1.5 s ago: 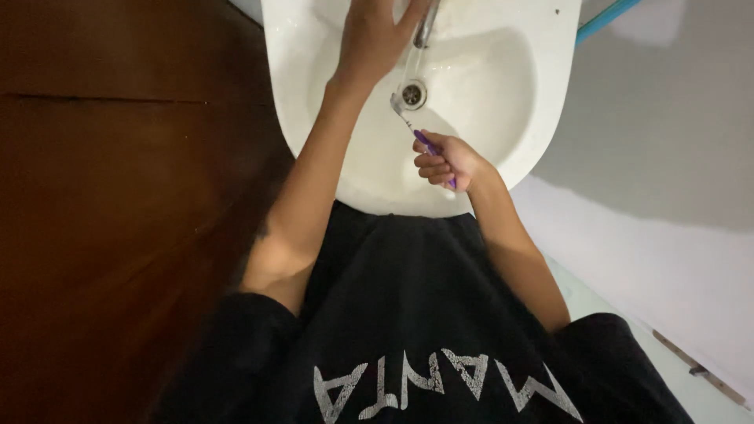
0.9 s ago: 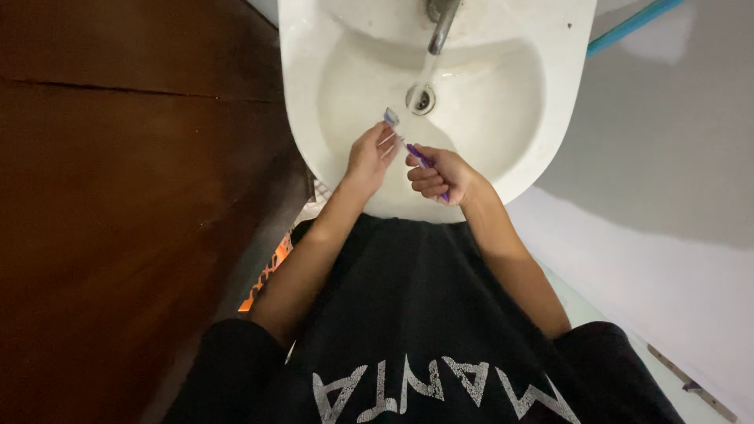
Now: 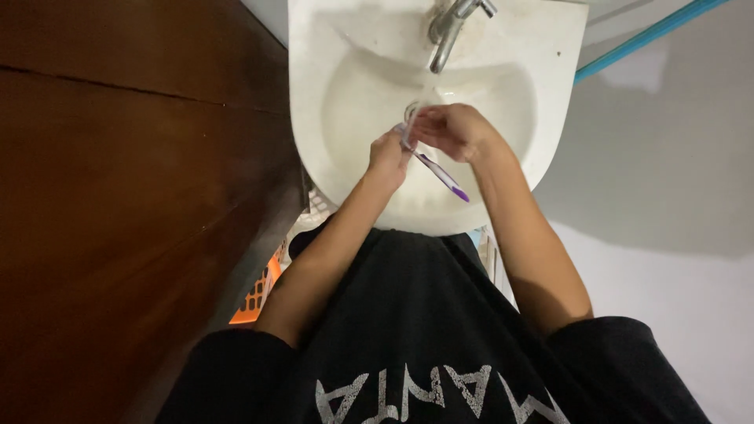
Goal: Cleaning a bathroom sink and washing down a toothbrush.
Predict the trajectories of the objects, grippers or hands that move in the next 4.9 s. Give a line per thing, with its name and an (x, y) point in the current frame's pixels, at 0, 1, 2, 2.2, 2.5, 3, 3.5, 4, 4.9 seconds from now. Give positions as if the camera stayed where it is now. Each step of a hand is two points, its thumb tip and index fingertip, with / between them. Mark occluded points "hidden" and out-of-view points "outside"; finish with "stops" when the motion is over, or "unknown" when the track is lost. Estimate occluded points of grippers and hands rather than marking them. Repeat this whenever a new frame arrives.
purple and white toothbrush: (431, 166) (432, 139) (436, 127) (431, 128) (423, 123) (414, 133) (419, 136) (430, 159) (414, 167)
left hand: (399, 126)/(405, 124) (399, 90)/(404, 91) (409, 80)/(418, 71) (410, 89)/(413, 74) (406, 81)/(409, 67) (407, 79)/(407, 70) (409, 81)/(410, 78) (397, 114)/(398, 110) (397, 118)/(395, 119)
right hand: (433, 112)/(421, 111) (454, 15)/outside (435, 128)/(422, 131) (431, 130)/(417, 131) (426, 125)/(410, 125) (454, 41)/outside (479, 20)/outside (435, 128)/(436, 125) (411, 153)/(401, 166)

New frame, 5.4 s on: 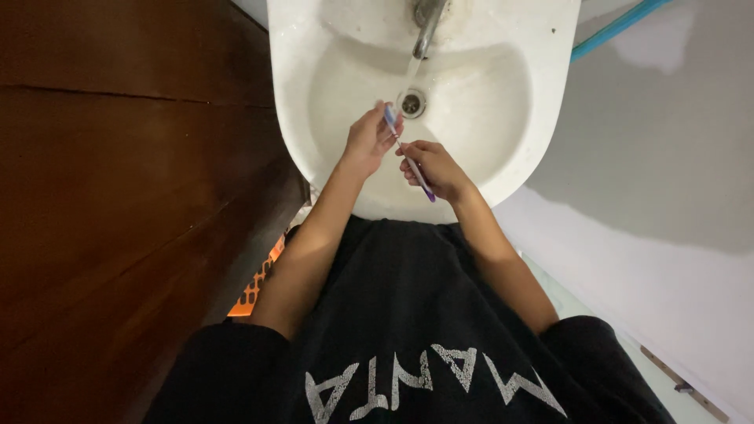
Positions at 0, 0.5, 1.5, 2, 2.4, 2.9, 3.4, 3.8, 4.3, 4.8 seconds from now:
purple and white toothbrush: (409, 154) (398, 165) (401, 152) (419, 148) (479, 58) (453, 45) (450, 32) (459, 35) (453, 34) hidden
left hand: (382, 105)/(390, 108) (382, 110)/(386, 112) (376, 77)/(387, 94) (389, 89)/(394, 84) (404, 64)/(394, 58) (425, 37)/(420, 17) unknown
right hand: (404, 147)/(397, 155) (416, 105)/(413, 105) outside (433, 145)/(419, 149) (483, 73)/(482, 58) (457, 63)/(457, 29) (458, 59)/(452, 29) (469, 65)/(461, 30) (461, 60)/(455, 27) (460, 58)/(455, 27)

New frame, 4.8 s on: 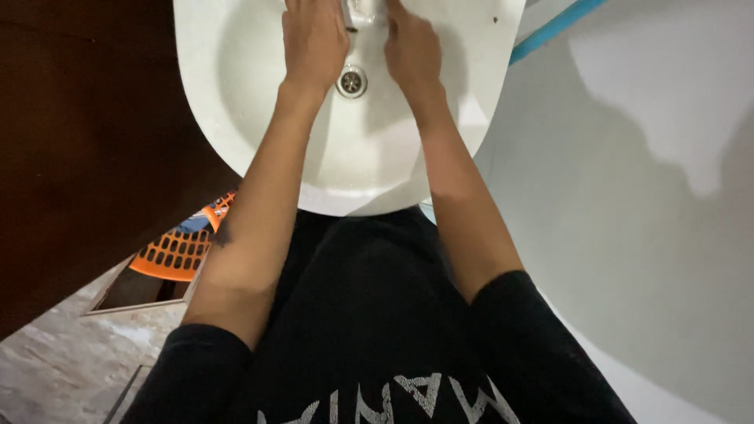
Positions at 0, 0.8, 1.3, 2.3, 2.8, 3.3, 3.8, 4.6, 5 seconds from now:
purple and white toothbrush: hidden hidden (381, 2) (378, 18) (352, 22) (342, 6) (335, 7) (328, 18) (350, 33)
left hand: (333, 3)/outside (336, 3)/(334, 15) (338, 1)/(337, 15) unknown
right hand: (396, 30)/outside (393, 6)/outside (395, 44)/outside (385, 54)/(382, 15) (367, 55)/(352, 17) (342, 33)/outside (339, 62)/outside (331, 46)/(335, 7) (352, 59)/(357, 26)

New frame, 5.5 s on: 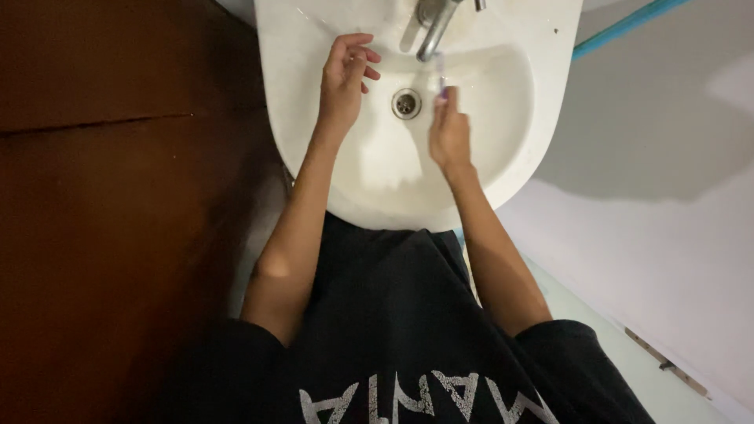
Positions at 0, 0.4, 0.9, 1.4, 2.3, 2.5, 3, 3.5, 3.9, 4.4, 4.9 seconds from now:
purple and white toothbrush: (443, 94) (460, 76) (445, 68) (436, 65) (438, 43) (442, 50) (444, 30) (445, 51) (455, 37) hidden hidden
left hand: (362, 57)/(370, 40) (368, 68)/(375, 54) (387, 76)/(395, 64) (392, 76)/(400, 63) (394, 101)/(399, 85) (400, 101)/(405, 85) (416, 103)/(421, 87) (421, 102)/(425, 86) (417, 104)/(423, 88) (410, 97)/(417, 79) (403, 92)/(410, 74)
right hand: (444, 96)/(444, 95) (449, 84)/(448, 88) (447, 70)/(432, 88) (438, 65)/(425, 87) (436, 52)/(431, 62) (440, 57)/(437, 61) (444, 46)/(448, 41) (445, 58)/(451, 55) (450, 48)/(456, 47) (484, 16)/(480, 28) (475, 27)/(465, 12)

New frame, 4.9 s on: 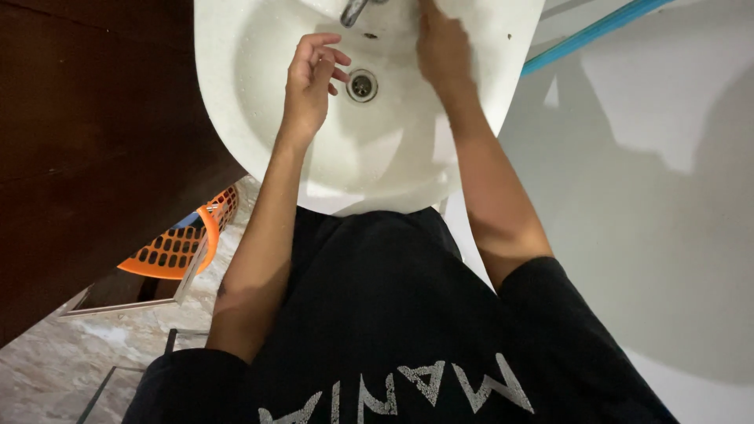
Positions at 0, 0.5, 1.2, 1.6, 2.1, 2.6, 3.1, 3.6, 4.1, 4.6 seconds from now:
purple and white toothbrush: hidden hidden hidden hidden (451, 25) (433, 24) (415, 23) (413, 15) (423, 11) (457, 4)
left hand: (328, 58)/(338, 41) (327, 54)/(337, 37) (358, 53)/(368, 38) (365, 61)/(374, 48) (365, 62)/(372, 45) (366, 61)/(374, 43) (361, 57)/(369, 41) (350, 51)/(358, 36) (337, 54)/(346, 40) (324, 55)/(331, 39)
right hand: (427, 15)/outside (436, 13)/outside (434, 31)/outside (438, 30)/(431, 13) (452, 38)/(447, 9) (438, 39)/(433, 9) (429, 39)/(423, 11) (423, 34)/(416, 5) (435, 17)/outside (461, 12)/outside

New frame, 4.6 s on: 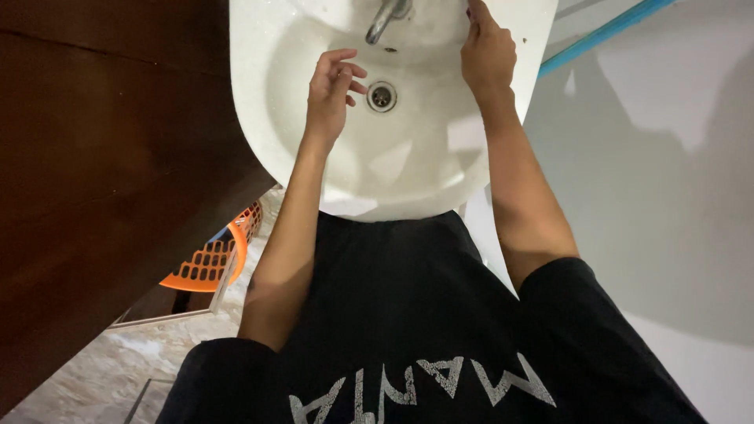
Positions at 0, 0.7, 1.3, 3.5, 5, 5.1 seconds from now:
purple and white toothbrush: (470, 12) (462, 4) (451, 7) (392, 119) (381, 102) (383, 100)
left hand: (347, 69)/(353, 54) (344, 62)/(352, 46) (346, 63)/(354, 46) outside (365, 61)/(363, 53) (369, 58)/(368, 49)
right hand: (475, 19)/outside (469, 10)/outside (454, 29)/(447, 8) (393, 106)/(381, 100) (383, 101)/(363, 97) (385, 102)/(367, 100)

